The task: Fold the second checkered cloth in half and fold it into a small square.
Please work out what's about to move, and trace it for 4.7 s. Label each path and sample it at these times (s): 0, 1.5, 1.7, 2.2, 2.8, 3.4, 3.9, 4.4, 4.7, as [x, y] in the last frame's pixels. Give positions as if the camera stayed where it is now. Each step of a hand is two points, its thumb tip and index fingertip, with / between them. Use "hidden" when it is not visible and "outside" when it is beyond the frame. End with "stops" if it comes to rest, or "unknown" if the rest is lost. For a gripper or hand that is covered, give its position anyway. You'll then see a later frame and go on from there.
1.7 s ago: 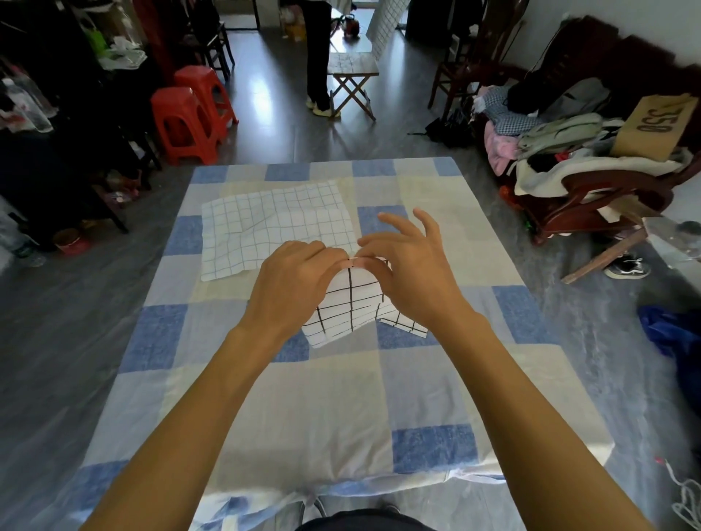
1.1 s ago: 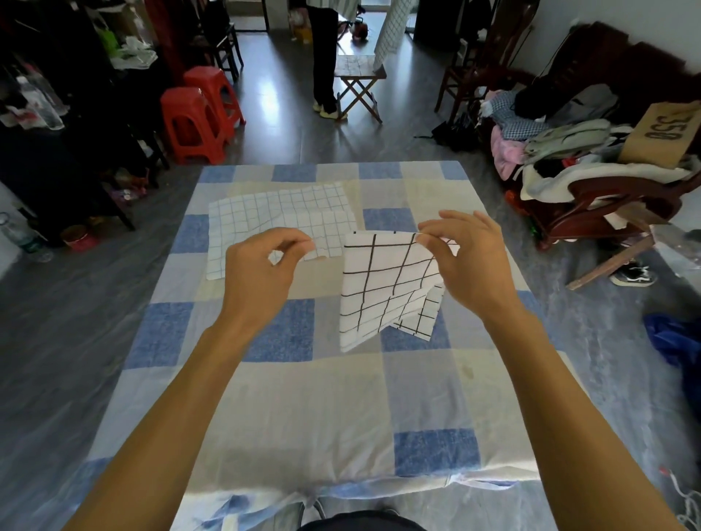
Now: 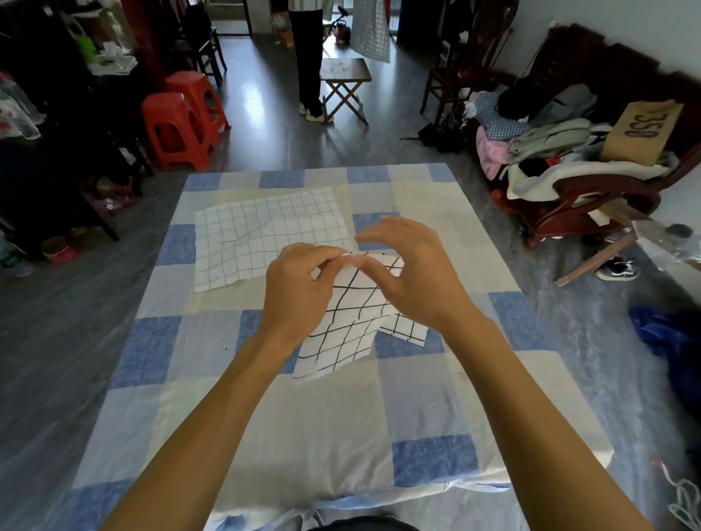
white cloth with black grid: [346, 312] [368, 303] [370, 312] [364, 318] [372, 310] [358, 332] [347, 360] [344, 334] [338, 321]
left hand: [344, 256]/[347, 251] [347, 253]/[350, 250] [345, 261]/[344, 261] [331, 290]/[307, 315] [303, 322]/[274, 346] [353, 301]/[341, 288] [338, 319]/[323, 318] [287, 297]/[287, 312] [327, 290]/[327, 276]
right hand: [353, 256]/[356, 235] [363, 243]/[358, 242] [373, 243]/[369, 241] [398, 238]/[393, 240] [425, 230]/[418, 234] [356, 278]/[357, 281] [379, 290]/[370, 295] [373, 275]/[375, 281] [342, 280]/[349, 285]

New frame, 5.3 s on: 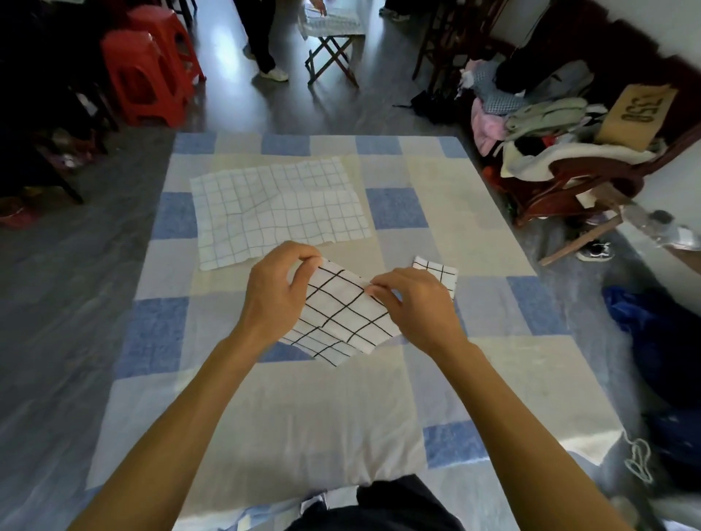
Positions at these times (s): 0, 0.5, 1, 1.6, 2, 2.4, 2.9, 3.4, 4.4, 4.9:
white cloth with black grid: [337, 313] [311, 226] [334, 267] [338, 325] [339, 336] [342, 343] [343, 341] [344, 330] [344, 324] [343, 323]
left hand: [313, 256]/[319, 258] [273, 193]/[278, 192] [285, 284]/[288, 286] [289, 368]/[296, 360] [276, 372]/[302, 342] [280, 371]/[311, 335] [293, 373]/[310, 358] [305, 353]/[309, 348] [304, 324]/[305, 336] [305, 324]/[305, 332]
right hand: [369, 284]/[371, 287] [365, 214]/[367, 218] [378, 287]/[379, 286] [381, 361]/[385, 362] [378, 376]/[379, 376] [378, 394]/[380, 394] [380, 392]/[384, 393] [376, 374]/[381, 361] [373, 331]/[382, 345] [375, 325]/[379, 334]

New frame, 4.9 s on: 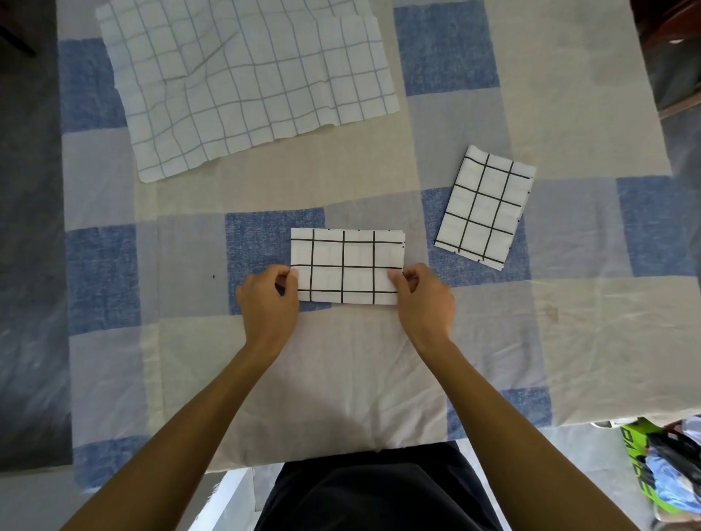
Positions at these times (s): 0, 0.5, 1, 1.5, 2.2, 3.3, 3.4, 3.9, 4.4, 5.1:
left hand: [293, 268]/[296, 276] [303, 272]/[297, 254] [327, 289]/[309, 254] [319, 293]/[299, 254] [318, 325]/[305, 287] [303, 321]/[285, 285] [300, 319]/[286, 286] [313, 309]/[308, 307] [323, 296]/[306, 301] [311, 278]/[308, 285]
right hand: [395, 267]/[400, 277] [390, 267]/[410, 250] [349, 294]/[356, 259] [355, 296]/[359, 260] [330, 317]/[328, 277] [370, 337]/[379, 294] [389, 339]/[397, 297] [377, 324]/[371, 307] [368, 307]/[371, 306] [378, 283]/[378, 283]

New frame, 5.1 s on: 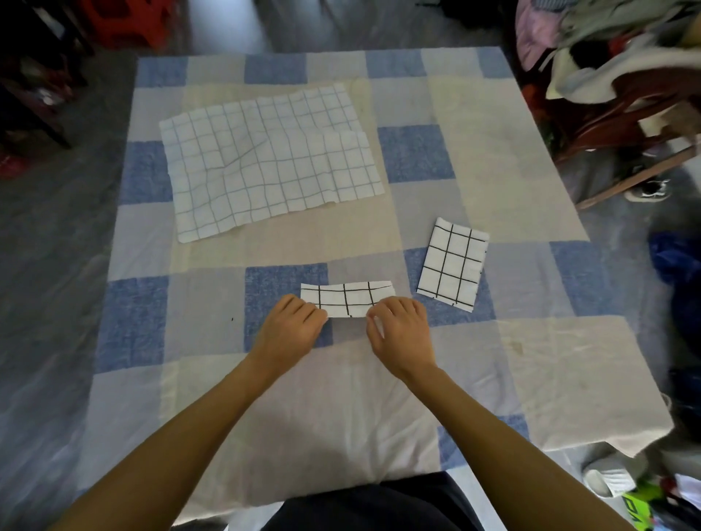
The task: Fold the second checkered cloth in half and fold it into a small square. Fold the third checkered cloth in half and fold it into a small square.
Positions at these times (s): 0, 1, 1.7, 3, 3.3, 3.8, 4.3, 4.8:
white cloth with black grid: [347, 300] [419, 202] [427, 221] stops
white checkered cloth with pale reverse side: [271, 160] [271, 160] [271, 160] [270, 162] [270, 162] [262, 172] [239, 196] [226, 253]
left hand: [319, 314]/[316, 320] [382, 222]/[395, 222] [355, 253]/[354, 255] [371, 194]/[369, 191] [370, 183]/[369, 187] [329, 209]/[323, 198] [203, 237]/[206, 232] [86, 342]/[97, 335]
right hand: [374, 318]/[373, 318] [447, 221]/[446, 215] [406, 256]/[406, 248] [383, 202]/[389, 185] [385, 202]/[391, 181] [334, 202]/[333, 201] [288, 241]/[293, 233] [339, 274]/[344, 266]

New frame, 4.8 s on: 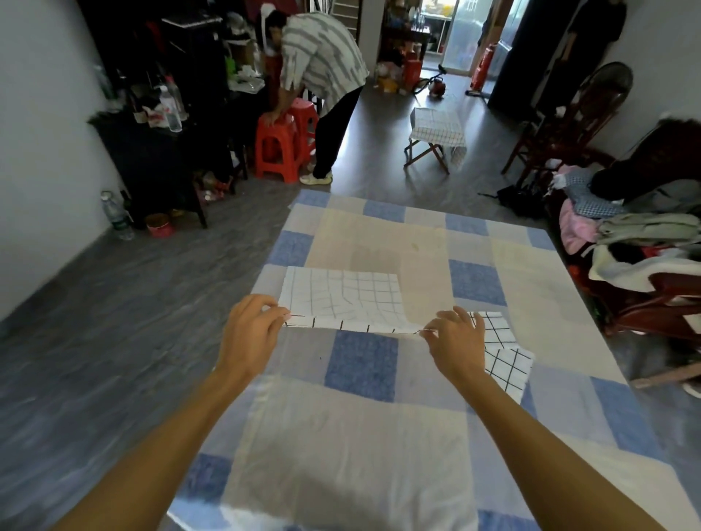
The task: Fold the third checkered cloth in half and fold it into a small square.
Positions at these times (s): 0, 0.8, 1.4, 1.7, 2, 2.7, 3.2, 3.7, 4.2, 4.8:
white checkered cloth with pale reverse side: [346, 301] [401, 401] [416, 439] [398, 419] [396, 388] [399, 384] [404, 374] [401, 373] [400, 373] [395, 404]
left hand: [279, 316]/[282, 316] [294, 476]/[297, 480] [312, 474]/[310, 472] [309, 391]/[305, 394] [321, 340]/[316, 345] [332, 336]/[331, 334] [392, 403]/[378, 379] [352, 393]/[358, 391] [338, 390]/[332, 400] [363, 459]/[361, 451]
right hand: [425, 329]/[427, 327] [501, 488]/[503, 485] [537, 497]/[545, 484] [499, 415]/[510, 415] [473, 376]/[480, 383] [467, 368]/[475, 372] [496, 371]/[493, 374] [458, 413]/[459, 412] [487, 413]/[485, 406] [458, 474]/[455, 466]

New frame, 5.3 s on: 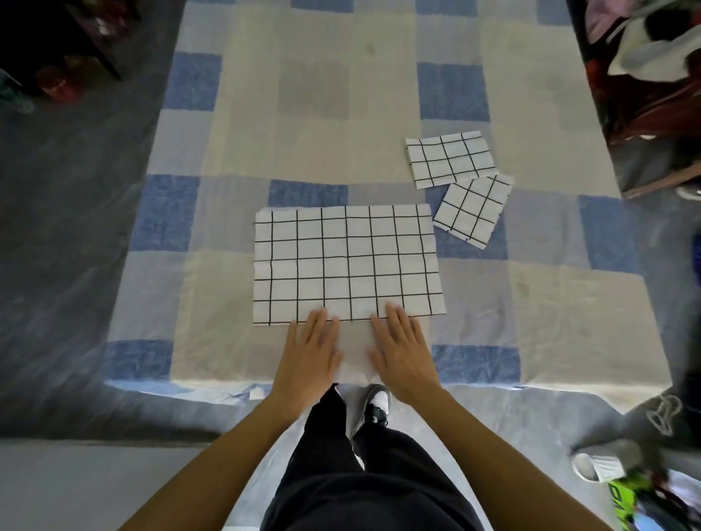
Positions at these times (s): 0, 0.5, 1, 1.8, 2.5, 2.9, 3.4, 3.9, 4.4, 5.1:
left hand: [337, 352]/[328, 326] [340, 335]/[332, 311] [341, 332]/[330, 303] [341, 332]/[329, 302] [335, 331]/[318, 299] [331, 340]/[319, 299] [295, 342]/[261, 316] [337, 351]/[319, 321] [319, 347]/[310, 321] [325, 241]/[323, 219]
right hand: [374, 345]/[377, 315] [361, 335]/[371, 305] [364, 330]/[375, 306] [368, 311]/[383, 283] [400, 334]/[415, 302] [318, 345]/[328, 311] [374, 344]/[389, 314] [426, 347]/[437, 321] [343, 327]/[343, 300] [350, 331]/[350, 309]

